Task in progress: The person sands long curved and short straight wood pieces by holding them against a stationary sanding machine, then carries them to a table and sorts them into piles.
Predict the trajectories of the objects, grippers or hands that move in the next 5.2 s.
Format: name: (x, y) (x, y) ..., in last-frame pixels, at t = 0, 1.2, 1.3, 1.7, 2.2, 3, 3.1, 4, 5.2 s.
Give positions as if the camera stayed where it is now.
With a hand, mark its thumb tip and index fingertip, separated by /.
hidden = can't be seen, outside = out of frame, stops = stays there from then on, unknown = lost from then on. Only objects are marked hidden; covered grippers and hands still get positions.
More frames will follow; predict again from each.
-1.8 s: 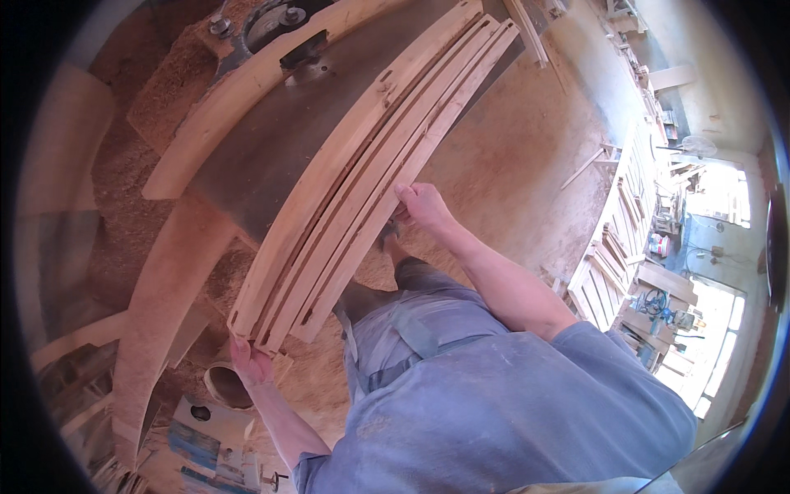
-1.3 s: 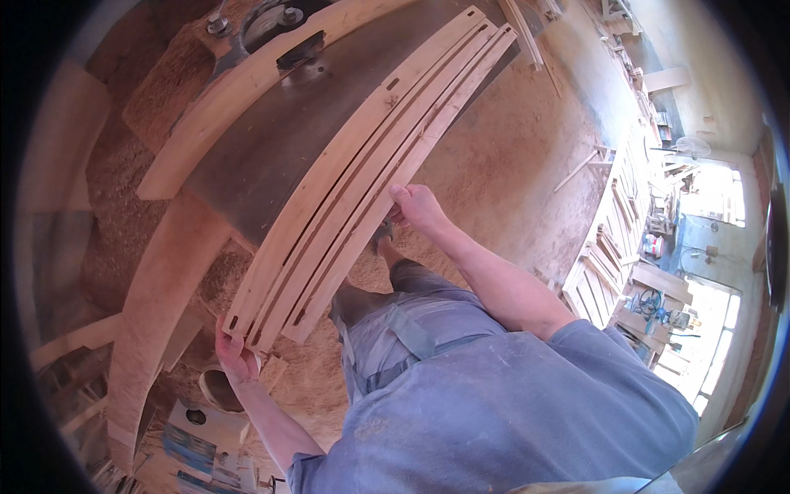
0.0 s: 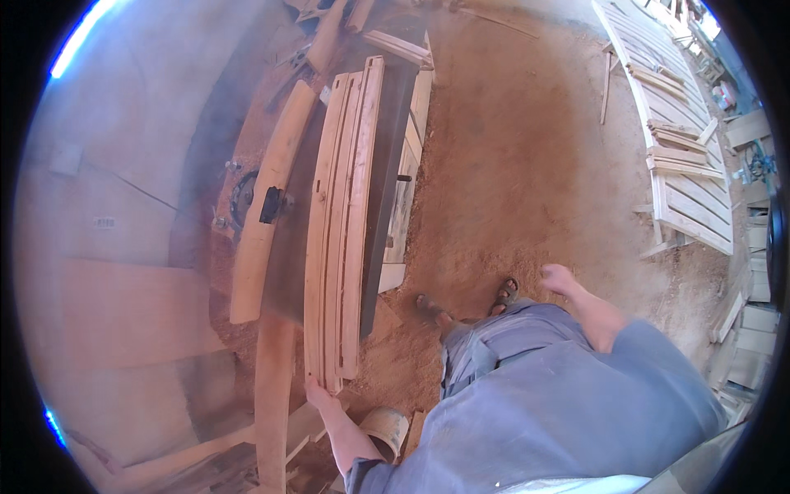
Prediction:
bundle of long curved wood rails: (339, 216) (353, 188) stops
long curved slotted wood rail: hidden hidden hidden hidden hidden hidden hidden (695, 166) (681, 231)
left hand: (317, 368)/(317, 361) (382, 202)/(355, 204) (390, 207)/(363, 207) (394, 323)/(389, 330) (355, 381)/(353, 374) (371, 320)/(362, 324) (393, 279)/(383, 278) (549, 55)/(544, 50) (689, 223)/(684, 229)
right hand: (551, 279)/(550, 273) (659, 229)/(656, 227) (656, 227)/(652, 225) (631, 171)/(630, 173) (440, 45)/(435, 36) (416, 84)/(405, 73) (455, 105)/(441, 96) (658, 168)/(655, 172) (630, 261)/(634, 269)

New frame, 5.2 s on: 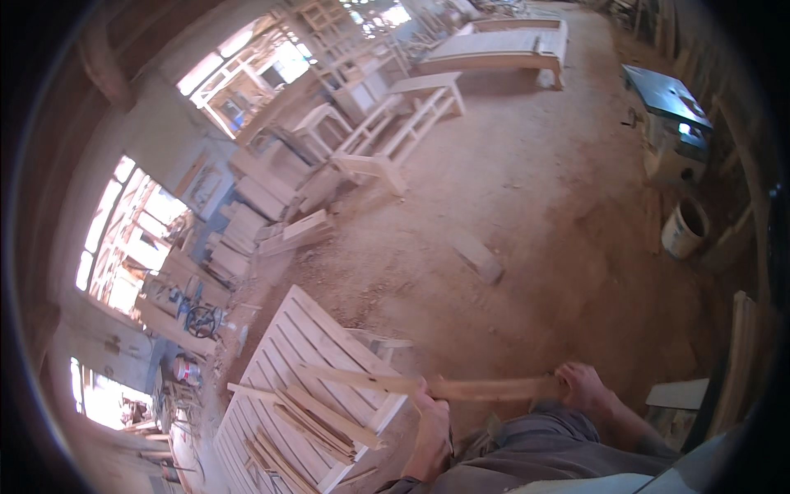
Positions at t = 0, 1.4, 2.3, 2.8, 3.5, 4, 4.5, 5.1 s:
long curved slotted wood rail: (451, 389) (620, 141) (662, 138) (664, 134) (665, 114) (661, 109) (658, 105) (657, 101)
left hand: (416, 383)/(422, 378) (640, 155)/(642, 162) (584, 113)/(579, 118) (626, 88)/(626, 88) (677, 105)/(672, 103) (680, 104)/(676, 104) (676, 100)/(673, 98) (670, 93)/(670, 91)
right hand: (559, 391)/(556, 383) (650, 174)/(645, 164) (659, 146)/(662, 153) (656, 138)/(665, 144) (651, 127)/(662, 131) (640, 114)/(649, 120) (635, 111)/(644, 116) (636, 106)/(644, 114)

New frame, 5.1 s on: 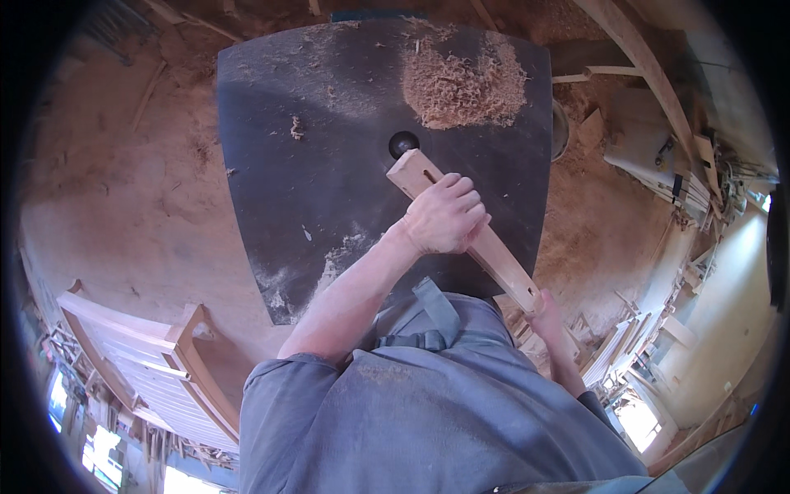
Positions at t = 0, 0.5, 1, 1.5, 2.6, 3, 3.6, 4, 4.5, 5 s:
left hand: (480, 219)/(473, 218) (491, 204)/(475, 204) (483, 191)/(467, 194) (468, 196)/(453, 203) (488, 198)/(480, 196) (479, 201)/(469, 202) (478, 222)/(474, 220) (496, 200)/(483, 203) (489, 200)/(477, 203) (468, 209)/(458, 214)
right hand: (527, 318)/(536, 299) (515, 323)/(528, 299) (515, 321)/(521, 303) (526, 312)/(532, 291) (524, 312)/(531, 293) (523, 311)/(530, 298) (524, 320)/(529, 300) (523, 316)/(539, 292) (518, 321)/(525, 306) (524, 316)/(526, 298)

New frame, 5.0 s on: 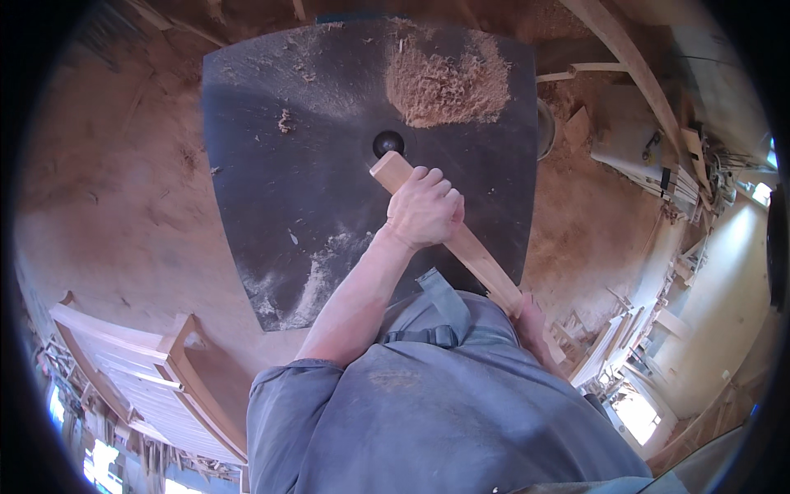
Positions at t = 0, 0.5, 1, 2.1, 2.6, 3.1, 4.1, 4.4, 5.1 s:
long curved slotted wood rail: (488, 272) (460, 268) (465, 267) (461, 288) (456, 281) (451, 268) (414, 212) (390, 194) (400, 187)
left hand: (456, 205)/(445, 210) (337, 203)/(295, 189) (292, 196)/(263, 191) (376, 189)/(362, 186) (365, 160)/(354, 157) (342, 141)/(332, 137) (201, 92)/(201, 94) (157, 94)/(158, 95) (275, 103)/(210, 115)
right hand: (517, 313)/(518, 295) (513, 301)/(519, 274) (574, 307)/(583, 307) (560, 345)/(557, 346) (558, 343)/(552, 345) (563, 337)/(557, 339) (575, 289)/(569, 287) (571, 272)/(566, 274) (573, 263)/(572, 258)

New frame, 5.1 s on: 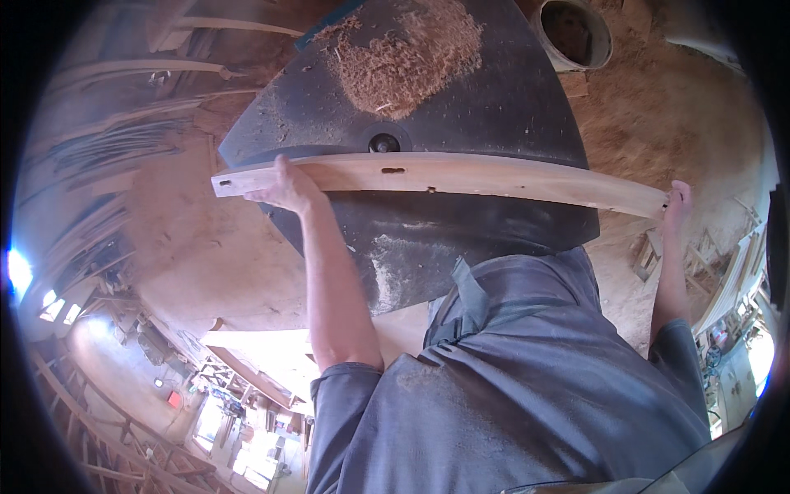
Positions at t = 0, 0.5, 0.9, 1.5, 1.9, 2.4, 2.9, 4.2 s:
long curved slotted wood rail: (426, 173) (409, 172) (387, 175) (386, 182) (364, 194) (352, 222) (348, 260) (550, 170)
left hand: (285, 157)/(249, 187) (267, 174)/(237, 204) (242, 190)/(223, 218) (224, 219)/(222, 224) (220, 238)/(223, 233) (236, 284)/(242, 280) (275, 328)/(284, 323) (391, 221)/(359, 231)
right hand: (673, 190)/(671, 183) (652, 164)/(649, 150) (628, 140)/(626, 132) (586, 118)/(589, 101) (547, 103)/(546, 84) (467, 101)/(462, 84) (397, 145)/(387, 133) (697, 203)/(688, 191)

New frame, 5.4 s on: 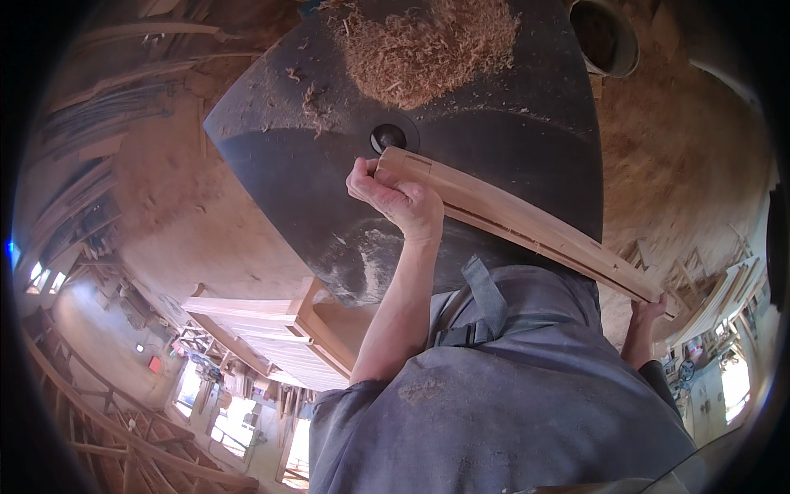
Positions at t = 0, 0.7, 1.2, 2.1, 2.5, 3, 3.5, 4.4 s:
long curved slotted wood rail: (537, 231) (534, 219) (538, 207) (525, 206) (523, 205) (511, 199) (482, 189) (507, 187)
left hand: (393, 179)/(366, 157) (384, 174)/(352, 160) (376, 176)/(344, 158) (343, 156)/(332, 157) (340, 153)/(333, 151) (329, 145)/(320, 148) (286, 148)/(279, 153) (341, 146)/(280, 174)
right hand: (663, 291)/(654, 278) (684, 271)/(678, 259) (697, 248)/(691, 238) (690, 247)/(682, 238) (688, 250)/(680, 241) (688, 245)/(679, 236) (681, 231)/(672, 222) (712, 252)/(706, 241)

